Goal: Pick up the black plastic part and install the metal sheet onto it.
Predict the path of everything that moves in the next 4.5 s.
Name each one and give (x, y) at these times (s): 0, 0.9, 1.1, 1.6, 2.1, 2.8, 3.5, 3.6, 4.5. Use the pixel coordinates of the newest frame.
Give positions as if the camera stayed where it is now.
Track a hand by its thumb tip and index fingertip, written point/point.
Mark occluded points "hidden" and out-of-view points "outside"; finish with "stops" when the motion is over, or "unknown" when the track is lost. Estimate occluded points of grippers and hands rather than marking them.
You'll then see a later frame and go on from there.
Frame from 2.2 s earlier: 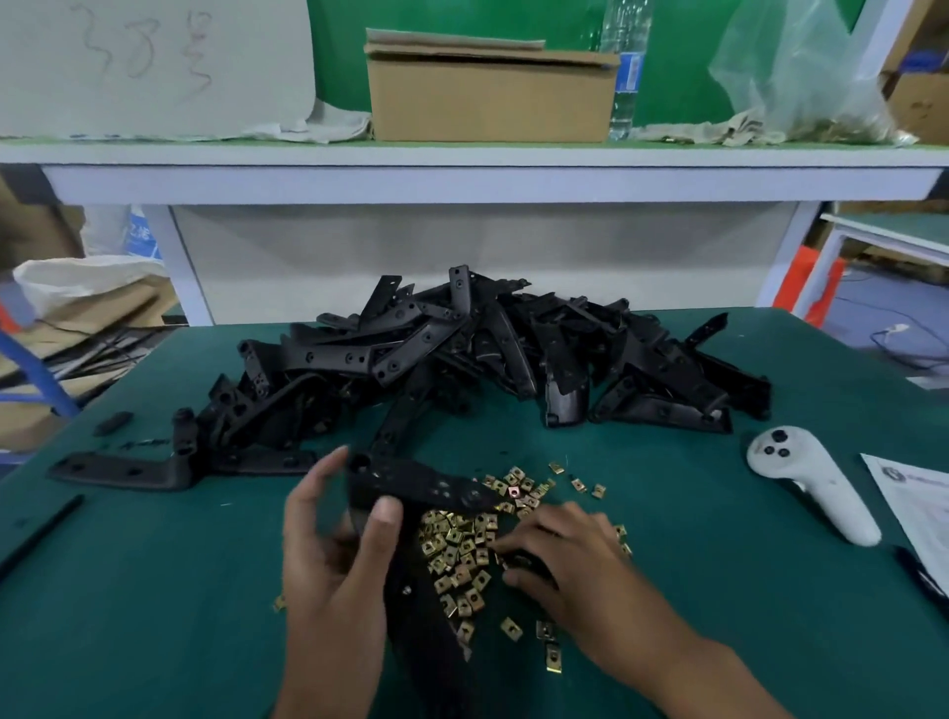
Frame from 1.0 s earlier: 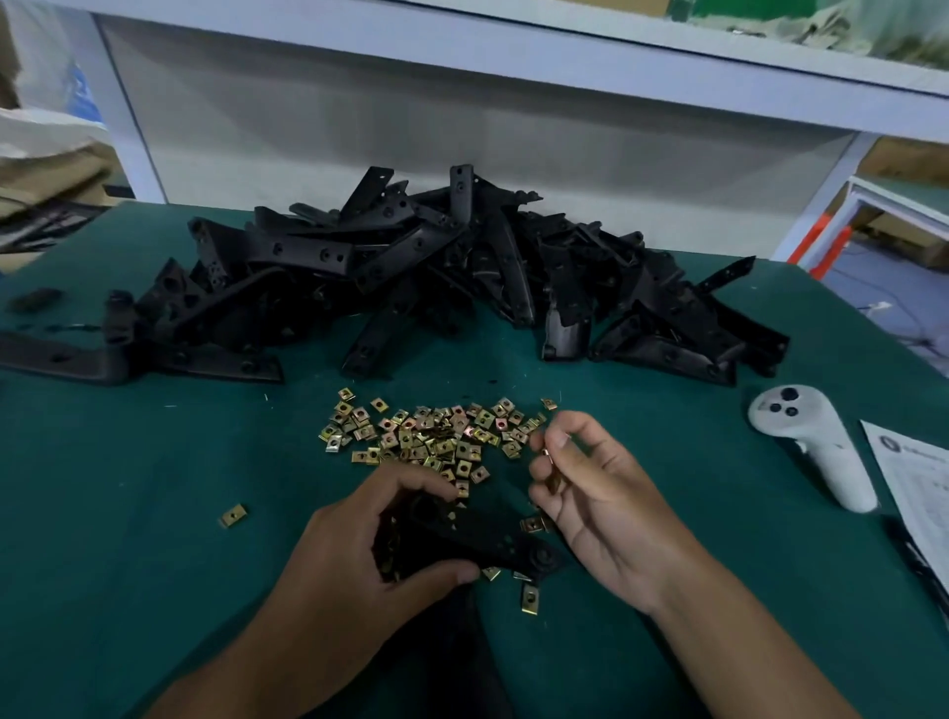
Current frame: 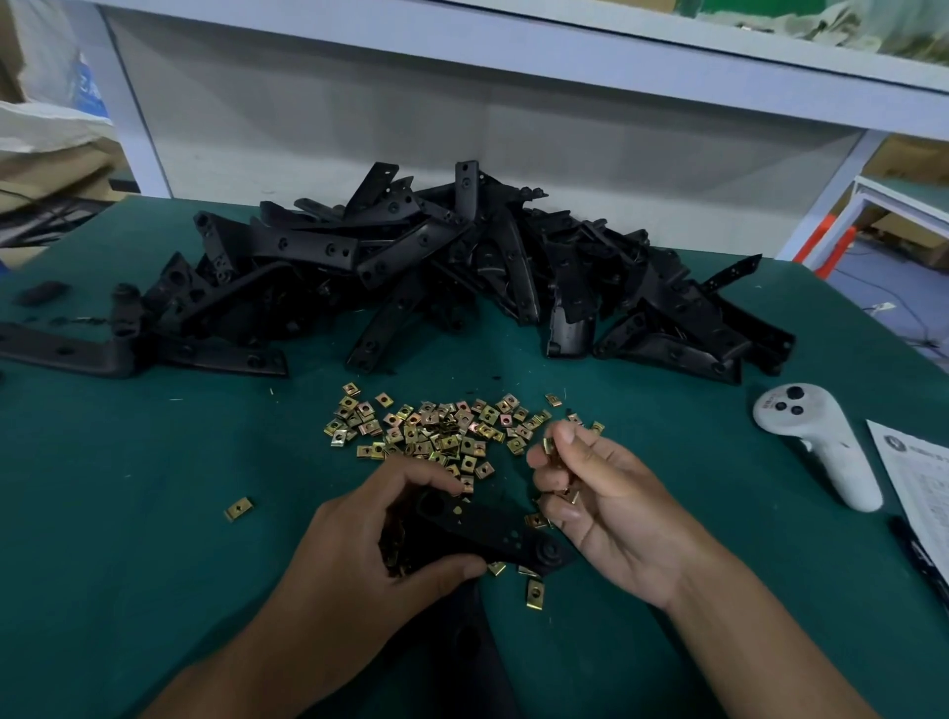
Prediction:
black plastic bracket: (457, 587) (474, 582) (475, 585) (477, 601) (465, 600) (469, 599) (450, 551) (453, 551) (449, 583)
brass metal sheet clip: (547, 445) (533, 463) (525, 480) (501, 510) (490, 510) (482, 514) (450, 482) (452, 485) (431, 506)
brass metal sheet clip: hidden hidden hidden hidden hidden hidden (541, 466) (551, 473) (521, 460)
left hand: (494, 571)/(462, 490) (478, 547)/(472, 492) (481, 550)/(472, 495) (493, 577)/(469, 513) (494, 567)/(479, 504) (479, 555)/(480, 473) (446, 511)/(454, 472) (451, 517)/(453, 474) (473, 558)/(462, 478)
right hand: (547, 428)/(545, 446) (526, 459)/(510, 454) (533, 479)/(528, 471) (497, 493)/(491, 493) (497, 500)/(491, 500) (502, 484)/(481, 494) (543, 473)/(512, 425) (548, 462)/(511, 432) (528, 467)/(507, 457)

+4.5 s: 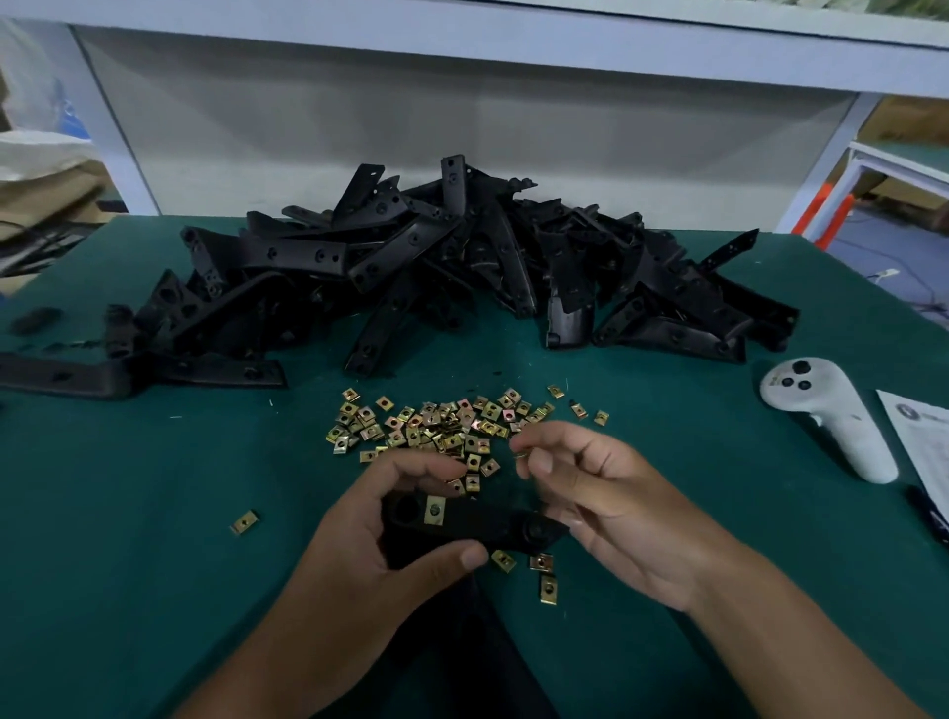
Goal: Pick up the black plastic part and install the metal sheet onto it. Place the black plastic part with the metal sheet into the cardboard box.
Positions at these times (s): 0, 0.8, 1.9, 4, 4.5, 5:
black plastic bracket: (457, 587) (463, 596) (474, 576) hidden hidden hidden
black plastic bracket: (383, 326) (383, 326) (383, 326) (366, 329) (367, 319) (414, 424)
brass metal sheet clip: (434, 510) (437, 514) (424, 488) hidden hidden hidden
brass metal sheet clip: (523, 457) (503, 501) (487, 484) hidden hidden hidden
left hand: (480, 560)/(464, 479) (484, 554)/(466, 506) (468, 510)/(437, 473) (278, 404)/(337, 459) unknown
right hand: (531, 463)/(509, 454) (511, 489)/(489, 481) (493, 516)/(492, 467) (372, 305)/(388, 332) (375, 298)/(401, 317) (412, 476)/(404, 470)

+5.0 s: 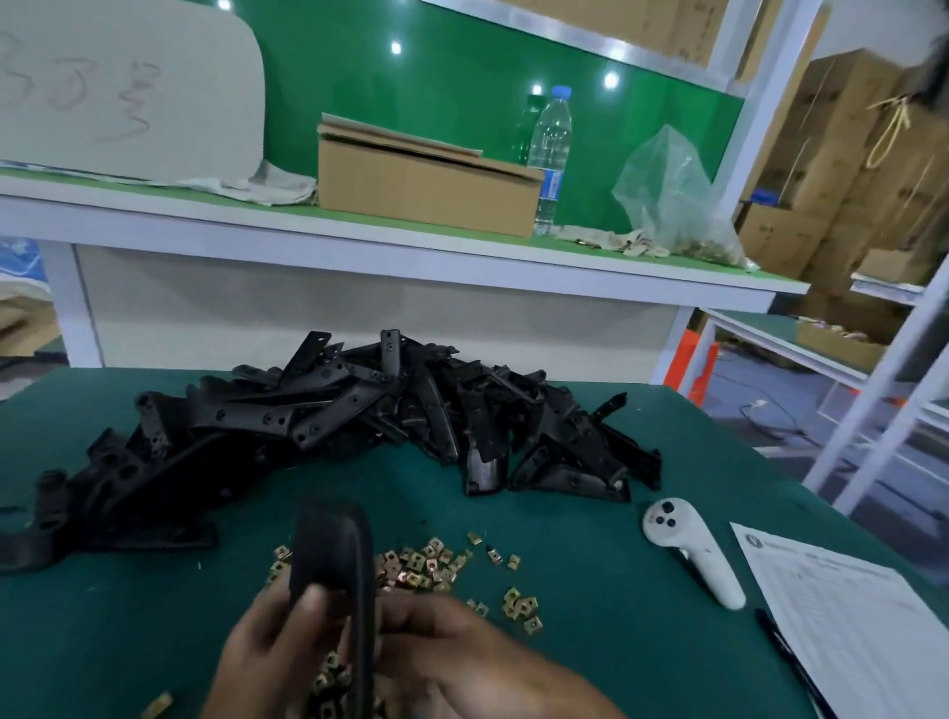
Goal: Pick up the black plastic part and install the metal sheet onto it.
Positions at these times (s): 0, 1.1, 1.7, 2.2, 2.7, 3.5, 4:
black plastic bracket: (344, 586) (357, 713) outside outside outside outside (364, 709)
brass metal sheet clip: hidden (471, 563) (457, 582) (428, 623) (417, 638) (402, 631) (384, 620)
left hand: (331, 585)/(335, 569) (399, 657)/(398, 609) (415, 682)/(409, 614) (426, 694)/(409, 634) (420, 698)/(407, 636) (412, 670)/(404, 612) (394, 641)/(389, 613)
right hand: (341, 638)/(334, 633) (471, 578)/(447, 555) (458, 590)/(468, 598) (432, 633)/(430, 618) (423, 636)/(426, 623) (469, 609)/(441, 589) (468, 607)/(454, 557)

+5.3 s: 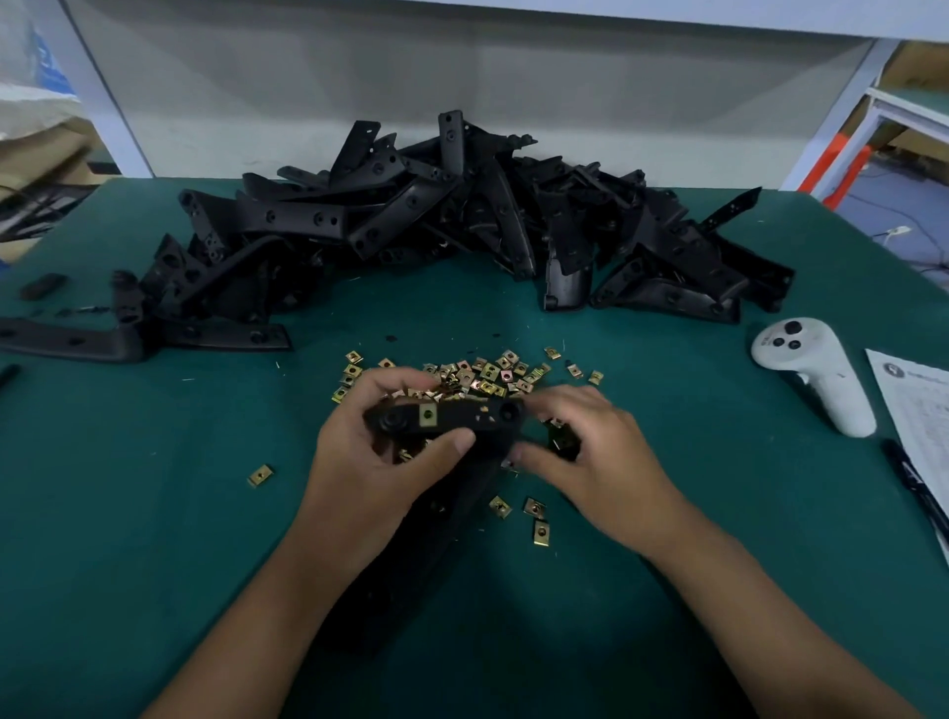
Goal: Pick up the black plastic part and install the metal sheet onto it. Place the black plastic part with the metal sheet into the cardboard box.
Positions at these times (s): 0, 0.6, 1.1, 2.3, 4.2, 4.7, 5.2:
black plastic bracket: (433, 516) (439, 524) (445, 528) (451, 533) hidden hidden hidden
black plastic bracket: (233, 265) (233, 265) (233, 265) (233, 265) (211, 277) (295, 282) (435, 303)
brass metal sheet clip: (429, 415) (441, 426) (451, 432) (463, 440) hidden hidden hidden
brass metal sheet clip: hidden (534, 405) (544, 383) (519, 437) hidden hidden hidden
left hand: (481, 442)/(441, 388) (482, 454)/(452, 394) (492, 458)/(461, 403) (500, 463)/(475, 419) (223, 292)/(167, 257) (202, 306)/(230, 322) (384, 389)/(391, 375)
right hand: (505, 447)/(500, 422) (527, 421)/(538, 381) (550, 391)/(532, 358) (531, 412)/(516, 433) (440, 503)/(419, 453) (459, 499)/(464, 473) (525, 400)/(493, 399)

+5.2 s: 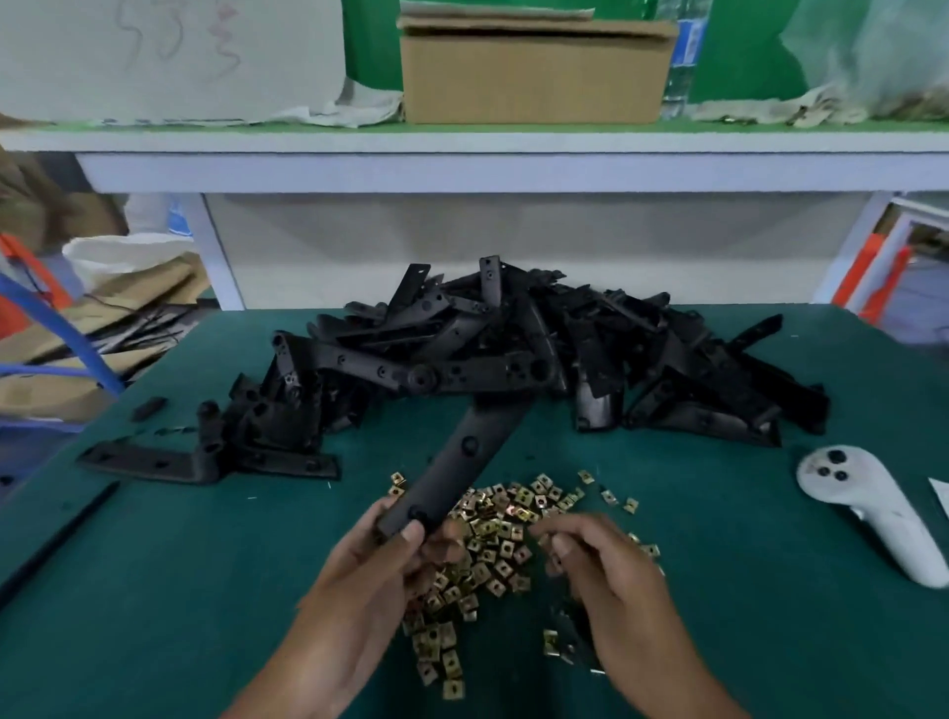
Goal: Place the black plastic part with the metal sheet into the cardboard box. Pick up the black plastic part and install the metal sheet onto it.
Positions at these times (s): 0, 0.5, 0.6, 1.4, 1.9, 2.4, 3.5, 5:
black plastic bracket: (472, 442) (494, 563) (502, 649) outside outside outside outside (446, 674)
brass metal sheet clip: hidden hidden hidden (570, 534) (534, 599) (523, 608) (515, 590) hidden
left hand: (424, 527)/(430, 511) (481, 650)/(482, 512) (514, 651)/(494, 504) (539, 647)/(513, 602) (554, 715)/(531, 625) (551, 702)/(500, 624) (533, 651)/(500, 584) (468, 584)/(446, 536)
right hand: (556, 536)/(525, 534) (549, 540)/(531, 540) (531, 553)/(510, 540) (570, 532)/(554, 528) (533, 589)/(540, 586) (520, 599)/(522, 595) (528, 579)/(523, 594) (560, 605)/(556, 574)

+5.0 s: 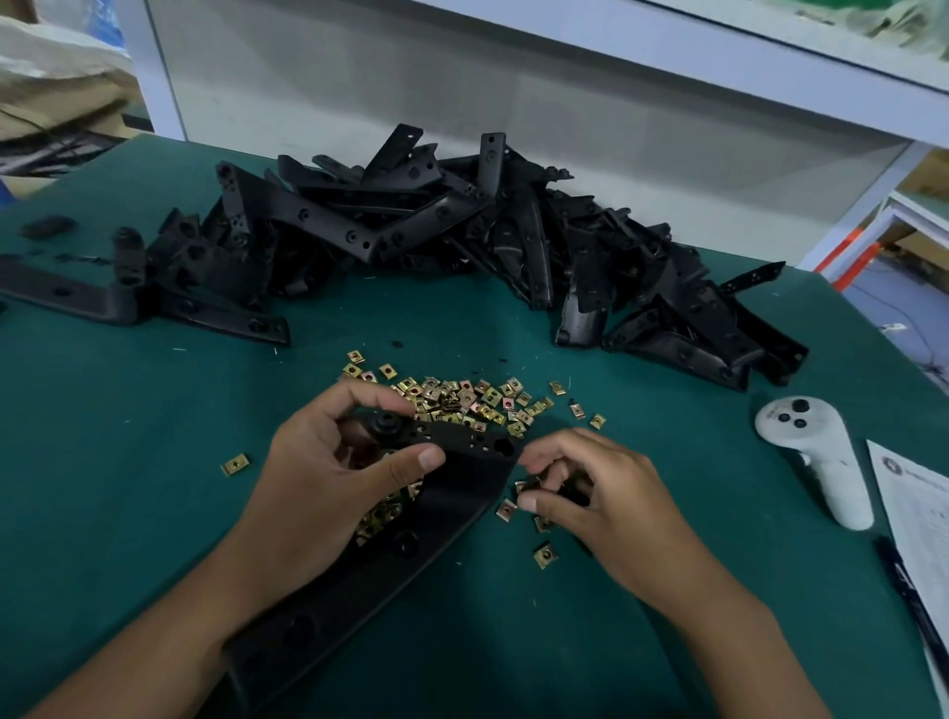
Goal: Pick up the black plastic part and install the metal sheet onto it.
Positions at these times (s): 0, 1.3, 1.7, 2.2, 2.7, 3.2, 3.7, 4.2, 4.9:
black plastic bracket: (403, 546) (449, 596) (450, 602) (443, 599) (441, 575) (433, 547) (441, 560) (436, 558) (432, 554)
brass metal sheet clip: hidden (530, 446) (493, 494) (494, 492) (475, 483) (450, 450) (464, 466) stops
brass metal sheet clip: hidden (560, 485) hidden hidden hidden hidden (547, 437) (516, 461) (521, 461)
left hand: (434, 459)/(410, 413) (496, 548)/(473, 472) (499, 567)/(471, 494) (496, 555)/(492, 468) (482, 521)/(484, 456) (457, 485)/(452, 425) (471, 505)/(469, 446) (475, 508)/(476, 456) (472, 506)/(473, 453)
right hand: (516, 502)/(519, 471) (530, 450)/(521, 435) (501, 486)/(496, 481) (498, 484)/(496, 488) (509, 460)/(475, 471) (553, 454)/(540, 396) (546, 442)/(528, 411) (521, 463)/(517, 458) (525, 446)/(525, 463)

